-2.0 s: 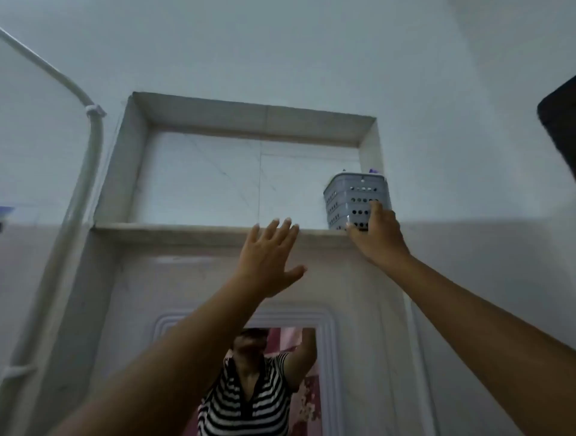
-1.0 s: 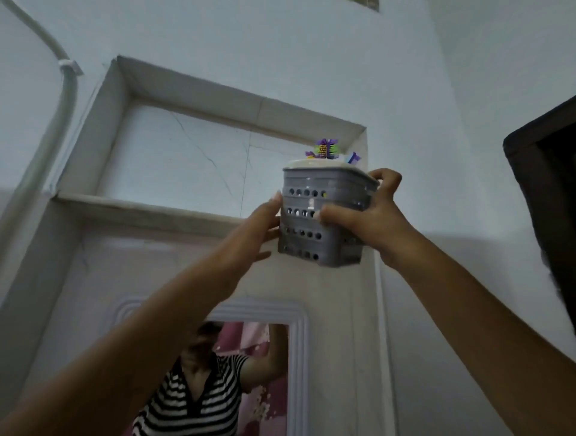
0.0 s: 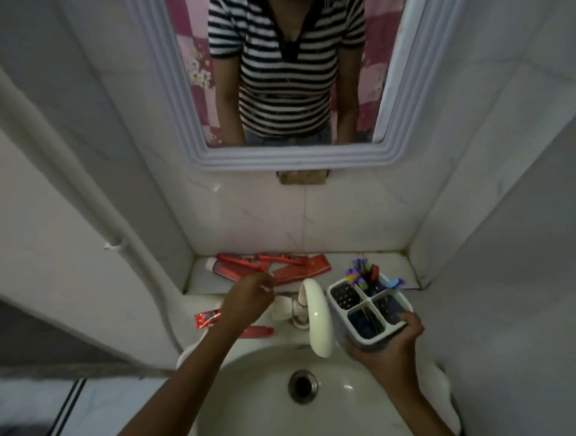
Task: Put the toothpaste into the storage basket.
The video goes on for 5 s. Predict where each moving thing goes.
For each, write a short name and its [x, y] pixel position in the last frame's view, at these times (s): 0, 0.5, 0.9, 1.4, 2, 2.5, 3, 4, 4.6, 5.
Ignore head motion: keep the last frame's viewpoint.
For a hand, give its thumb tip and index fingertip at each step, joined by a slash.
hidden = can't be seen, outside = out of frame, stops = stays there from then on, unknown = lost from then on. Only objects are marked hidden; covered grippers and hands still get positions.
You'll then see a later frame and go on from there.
large orange-red toothpaste tube: [301, 270] [310, 269] [312, 223] [348, 296] [339, 302] [339, 301] [338, 305] [339, 298] stops
large red and purple toothpaste tube: [230, 271] [230, 271] [230, 271] [230, 271] [246, 281] [302, 228] [395, 286] [390, 309] stops
small red toothpaste tube: [211, 317] [211, 317] [211, 317] [211, 317] [211, 317] [211, 317] [211, 317] [246, 296] [348, 287] hidden
left hand: [273, 292]/[276, 283] [303, 277]/[306, 256] [335, 245]/[319, 222] [342, 287]/[343, 283] [229, 278]/[241, 263] [314, 250]/[313, 221] [397, 308]/[404, 279] [237, 300]/[232, 291] [341, 280]/[334, 266] [285, 266]/[285, 256]
right hand: [344, 353]/[385, 311] [332, 348]/[397, 304] [332, 346]/[397, 302] [332, 346]/[392, 300] [332, 348]/[397, 302] [330, 345]/[403, 303] [335, 343]/[398, 298] stops

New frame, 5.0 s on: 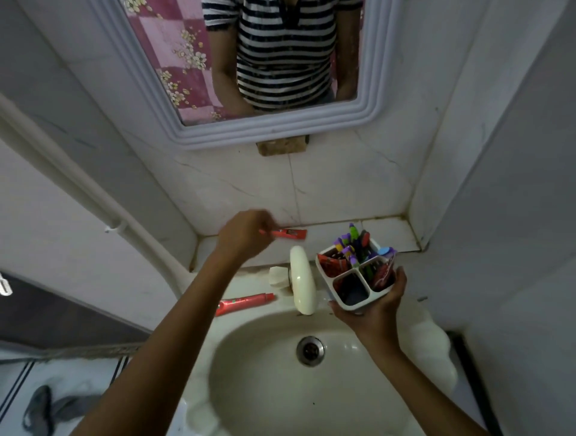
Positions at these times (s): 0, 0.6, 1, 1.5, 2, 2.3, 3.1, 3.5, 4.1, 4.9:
small red toothpaste tube: [243, 303] [245, 256] [377, 257] [374, 264] [370, 261] [372, 263] [376, 266] [372, 260] [374, 260] [382, 267]
small red toothpaste tube: [247, 232] [247, 232] [247, 232] [247, 232] [254, 244] [265, 221] [355, 291] [358, 291] [354, 291] [359, 293]
small red toothpaste tube: [286, 234] [286, 234] [286, 234] [286, 234] [286, 234] [286, 234] [286, 234] [296, 230] [324, 190] [372, 282]
left hand: [275, 236]/[275, 227] [239, 259]/[230, 254] [348, 249]/[347, 239] [315, 218]/[313, 205] [241, 254]/[249, 239] [266, 231]/[261, 223] [306, 229]/[309, 224] [278, 238]/[287, 226] [306, 202]/[297, 192] [380, 250]/[378, 247]

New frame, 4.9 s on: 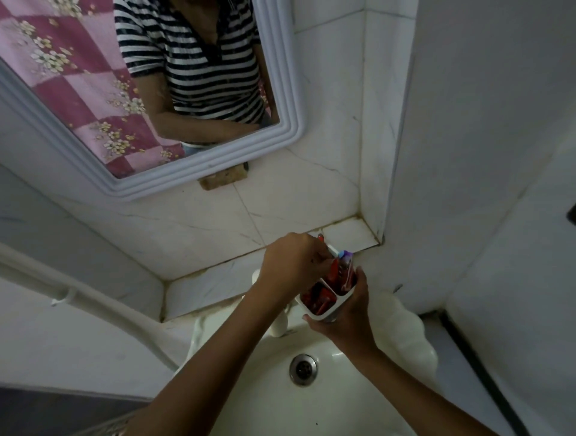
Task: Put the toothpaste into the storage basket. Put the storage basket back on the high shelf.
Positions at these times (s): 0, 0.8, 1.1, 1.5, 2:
gray perforated storage basket: [326, 289] [333, 291] [327, 272] outside hidden
large orange-red toothpaste tube: hidden hidden [306, 245] outside hidden
large red and purple toothpaste tube: [347, 274] [348, 268] [360, 245] hidden hidden
small red toothpaste tube: [324, 301] [329, 304] [332, 283] hidden hidden
left hand: [333, 256]/[332, 253] [331, 265]/[325, 258] [286, 232]/[282, 217] unknown
right hand: [302, 322]/[349, 267] [307, 319]/[346, 260] [311, 303]/[353, 237] outside unknown

